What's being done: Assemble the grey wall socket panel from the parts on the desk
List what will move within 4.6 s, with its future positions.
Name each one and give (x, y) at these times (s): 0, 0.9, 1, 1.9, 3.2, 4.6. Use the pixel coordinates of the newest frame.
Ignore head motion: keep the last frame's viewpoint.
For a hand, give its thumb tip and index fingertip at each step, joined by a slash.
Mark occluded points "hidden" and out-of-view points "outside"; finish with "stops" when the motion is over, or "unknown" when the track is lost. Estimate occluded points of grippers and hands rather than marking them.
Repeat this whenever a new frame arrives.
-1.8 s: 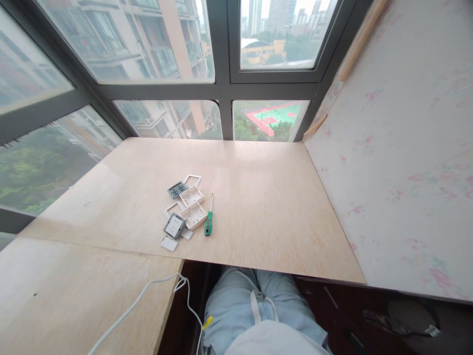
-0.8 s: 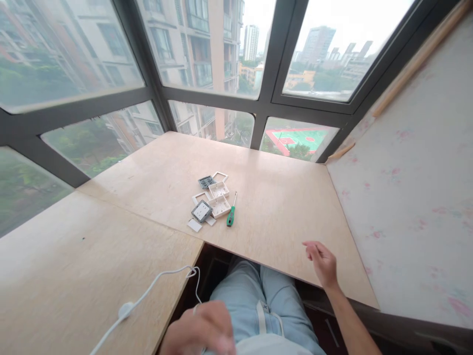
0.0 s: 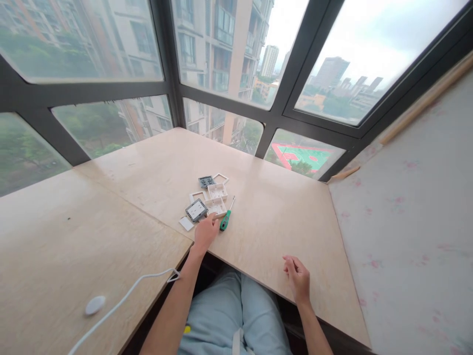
white square mounting box: (217, 208) (231, 211) (235, 212) (296, 251) (295, 253) (283, 249)
left hand: (216, 221)/(216, 214) (231, 218)/(231, 218) (237, 220)/(238, 219) (303, 273)/(304, 267) (280, 260)/(284, 253) (253, 243)/(254, 235)
right hand: (288, 257)/(282, 260) (285, 259)/(282, 261) (285, 259)/(282, 261) (307, 251)/(301, 251) (305, 256)/(301, 247) (286, 264)/(294, 249)

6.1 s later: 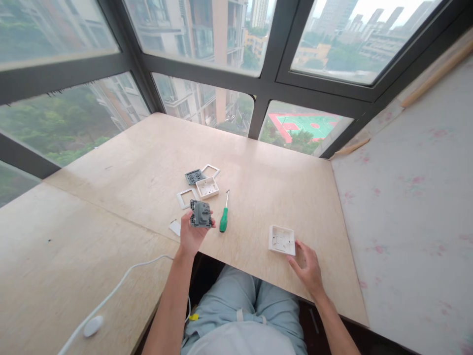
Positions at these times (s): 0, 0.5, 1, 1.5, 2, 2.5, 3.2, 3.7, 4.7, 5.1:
white square mounting box: (282, 240) (282, 239) (291, 237) (287, 232) (288, 248) (284, 245) (284, 246) stops
grey socket panel with white face: (201, 214) (266, 234) (288, 242) (290, 247) (289, 241) (285, 239) stops
left hand: (193, 209)/(208, 205) (270, 229)/(263, 223) (296, 248)/(283, 227) (297, 254)/(282, 228) (293, 258)/(280, 224) (280, 252)/(277, 226) (282, 250)/(276, 220) (280, 253)/(278, 225) (282, 255)/(277, 224) (277, 254)/(274, 223)
right hand: (289, 256)/(296, 241) (292, 259)/(300, 241) (290, 262)/(305, 236) (292, 265)/(301, 237) (292, 259)/(299, 231) (290, 255)/(291, 227) (290, 255)/(292, 228) (291, 256)/(292, 230) (294, 254)/(295, 228) (298, 241)/(299, 225)

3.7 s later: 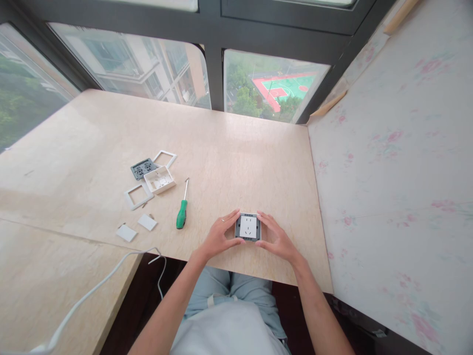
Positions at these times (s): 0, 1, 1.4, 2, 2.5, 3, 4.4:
left hand: (244, 243)/(241, 212) (246, 244)/(240, 211) (243, 242)/(238, 211) (243, 243)/(239, 215) (243, 241)/(240, 226) (241, 243)/(239, 217) (239, 238)/(238, 213)
right hand: (256, 243)/(257, 216) (259, 241)/(261, 212) (263, 227)/(265, 208) (197, 188)/(192, 183) (186, 183)/(187, 179) unknown

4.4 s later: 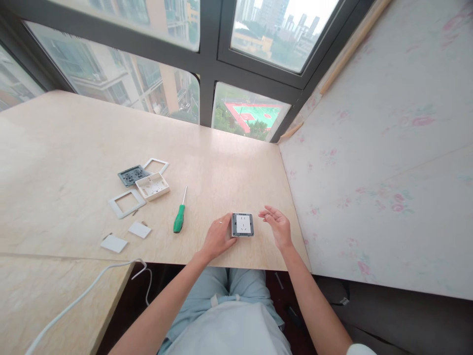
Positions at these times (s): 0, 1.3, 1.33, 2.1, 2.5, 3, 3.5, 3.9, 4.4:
left hand: (235, 236)/(234, 213) (246, 237)/(240, 209) stops
right hand: (265, 214)/(265, 207) (259, 222)/(256, 219) (258, 221)/(255, 218) (253, 224)/(247, 222) (256, 224)/(252, 218) (255, 228)/(249, 223) stops

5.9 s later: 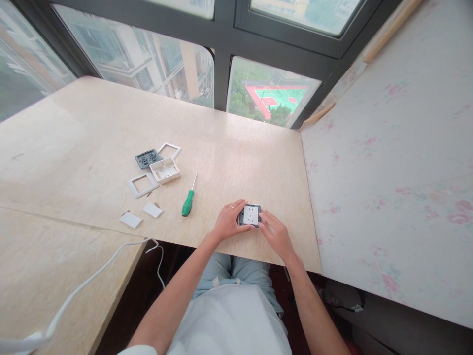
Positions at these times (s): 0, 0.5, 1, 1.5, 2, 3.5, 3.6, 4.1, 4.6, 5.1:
right hand: (260, 224)/(257, 214) (251, 233)/(261, 204) (253, 230)/(258, 202) (252, 232)/(254, 205) (252, 230)/(256, 205) (253, 230)/(255, 204) (253, 230)/(255, 204) (253, 228)/(254, 204) (263, 216)/(257, 215) (261, 220)/(256, 217)

